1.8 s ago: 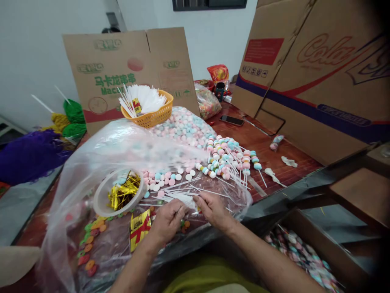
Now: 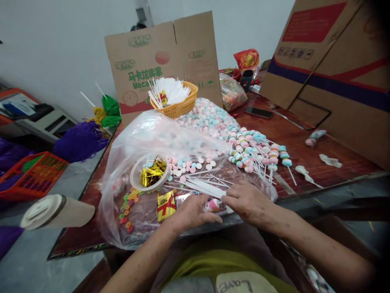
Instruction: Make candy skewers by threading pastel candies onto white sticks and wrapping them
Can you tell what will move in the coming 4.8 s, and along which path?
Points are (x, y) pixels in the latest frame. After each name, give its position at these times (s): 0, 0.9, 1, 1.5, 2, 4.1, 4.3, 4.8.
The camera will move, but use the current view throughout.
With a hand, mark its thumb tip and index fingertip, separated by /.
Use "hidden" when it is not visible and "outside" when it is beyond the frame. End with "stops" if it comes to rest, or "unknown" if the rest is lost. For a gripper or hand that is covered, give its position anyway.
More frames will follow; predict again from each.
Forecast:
pastel candy skewer with orange end: (211, 205) (197, 233) (195, 237) (198, 221) (181, 250) (144, 239) (123, 257) (130, 254)
clear printed candy wrapper: (207, 206) (197, 233) (196, 237) (199, 218) (181, 250) (144, 239) (123, 257) (130, 254)
gold twist tie: hidden hidden hidden hidden hidden (151, 214) (144, 223) (127, 225)
left hand: (221, 220)/(212, 208) (208, 213)/(209, 227) (210, 214)/(209, 228) (201, 212)/(204, 224) (198, 221)/(199, 230) (140, 217)/(139, 217) (120, 234)/(120, 234) (132, 229)/(135, 227)
right hand: (229, 202)/(227, 205) (225, 198)/(231, 205) (219, 200)/(227, 209) (201, 211)/(204, 217) (203, 227)/(191, 223) (197, 199)/(198, 203) (165, 213)/(168, 217) (141, 220)/(137, 225)

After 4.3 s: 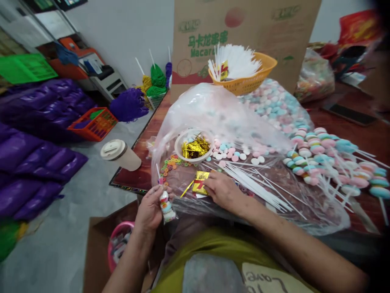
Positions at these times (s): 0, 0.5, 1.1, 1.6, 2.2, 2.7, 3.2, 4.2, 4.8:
pastel candy skewer with orange end: (166, 208) (173, 208) (216, 205) (214, 211) (216, 187) (290, 199) hidden hidden hidden
clear printed candy wrapper: (166, 208) (173, 208) (216, 205) (214, 211) (216, 187) (290, 199) hidden hidden hidden
gold twist tie: (187, 189) (178, 185) (220, 188) (220, 191) (259, 203) (298, 216) hidden hidden hidden
clear printed candy wrapper: hidden hidden hidden hidden hidden hidden (231, 188) (257, 190) (273, 193)
left hand: (167, 189)/(164, 189) (178, 189)/(178, 188) (220, 187)/(218, 193) (223, 188)/(213, 181) (223, 196)/(228, 201) (260, 216)/(252, 223) (234, 182)/(230, 184) (259, 190)/(257, 188) (269, 200)/(262, 203)
right hand: (204, 188)/(205, 192) (187, 185)/(181, 187) (225, 188)/(221, 174) (225, 191)/(226, 198) (228, 193)/(232, 204) (286, 216)/(277, 211) (349, 244)/(344, 238) (269, 185)/(266, 191) (281, 194)/(284, 208)

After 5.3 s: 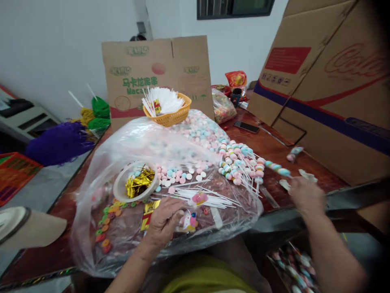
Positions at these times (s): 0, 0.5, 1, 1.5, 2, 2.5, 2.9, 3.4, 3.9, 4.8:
mostly blue candy skewer: (252, 184) (225, 206) (212, 217) (202, 230) (190, 243) (177, 250) (183, 235) (177, 240) (166, 264) (130, 268)
clear printed candy wrapper: (195, 200) (191, 209) (200, 220) (198, 235) (189, 246) (174, 253) (180, 238) (175, 239) (160, 269) (120, 272)
left hand: (183, 213)/(189, 208) (178, 217)/(184, 212) (202, 241)/(198, 219) (221, 253)/(219, 229) (208, 256)/(204, 246) (189, 232)/(191, 243) (186, 220)/(186, 232) (181, 224)/(188, 232) (183, 243)/(178, 254) (124, 239)/(131, 239)

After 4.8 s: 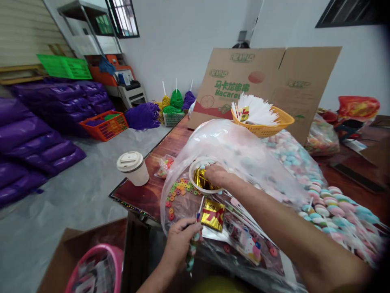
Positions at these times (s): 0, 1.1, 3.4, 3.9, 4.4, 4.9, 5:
mostly blue candy skewer: (193, 248) (221, 270) (262, 224) (338, 291) hidden hidden hidden
clear printed candy wrapper: (193, 248) (221, 270) (262, 224) (338, 291) hidden hidden hidden
gold twist tie: hidden (230, 239) (259, 246) outside hidden hidden hidden
clear printed candy wrapper: hidden hidden hidden hidden (251, 242) (252, 239) (261, 237)
left hand: (201, 222)/(201, 224) (235, 244)/(234, 255) (265, 251)/(265, 248) outside/(318, 286) (250, 229)/(246, 233) (256, 237)/(258, 228) (264, 231)/(261, 230)
right hand: (200, 173)/(201, 172) (232, 242)/(236, 250) (261, 251)/(261, 266) outside/(325, 292) outside (258, 235)/(255, 237) (266, 235)/(264, 236)

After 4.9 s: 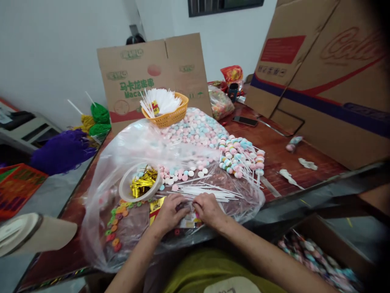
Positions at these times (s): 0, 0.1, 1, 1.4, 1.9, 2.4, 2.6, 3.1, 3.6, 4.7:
pastel candy skewer with pink end: hidden hidden hidden (214, 182) (220, 194) (230, 185) (225, 190) (236, 190) (232, 203) (218, 222)
clear printed candy wrapper: (190, 212) (191, 207) (189, 186) (187, 192) (191, 201) (194, 200) (194, 199) (199, 203) (199, 203) (201, 227)
left hand: (190, 209)/(190, 200) (190, 202)/(189, 202) (179, 197)/(183, 192) (173, 202)/(180, 199) (181, 206)/(185, 206) (181, 209)/(186, 208) (181, 207)/(187, 208) (185, 210)/(190, 215) (185, 207)/(191, 213) (215, 247)/(206, 225)
right hand: (194, 205)/(194, 208) (196, 202)/(196, 204) (238, 146)/(239, 149) (247, 185)/(238, 182) (255, 192)/(244, 192) (267, 194)/(255, 189) (264, 196)/(251, 192) (271, 202)/(259, 194) (274, 211)/(259, 205) unknown

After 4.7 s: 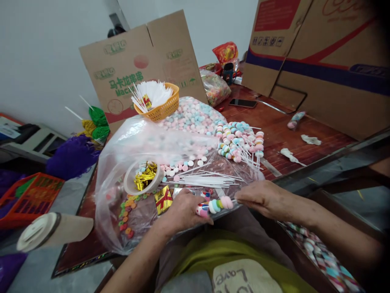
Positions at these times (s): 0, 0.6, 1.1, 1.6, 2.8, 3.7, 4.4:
pastel candy skewer with pink end: (216, 205) (207, 213) (201, 206) (202, 212) (201, 212) (195, 216) (194, 206)
clear printed candy wrapper: (201, 211) (195, 230) (191, 213) (191, 218) (190, 219) (191, 221) (186, 208)
left hand: (214, 227)/(205, 209) (223, 235)/(217, 222) (200, 231)/(195, 222) (200, 250)/(195, 233) (194, 241)/(197, 219) (210, 235)/(207, 211) (188, 224)/(188, 217)

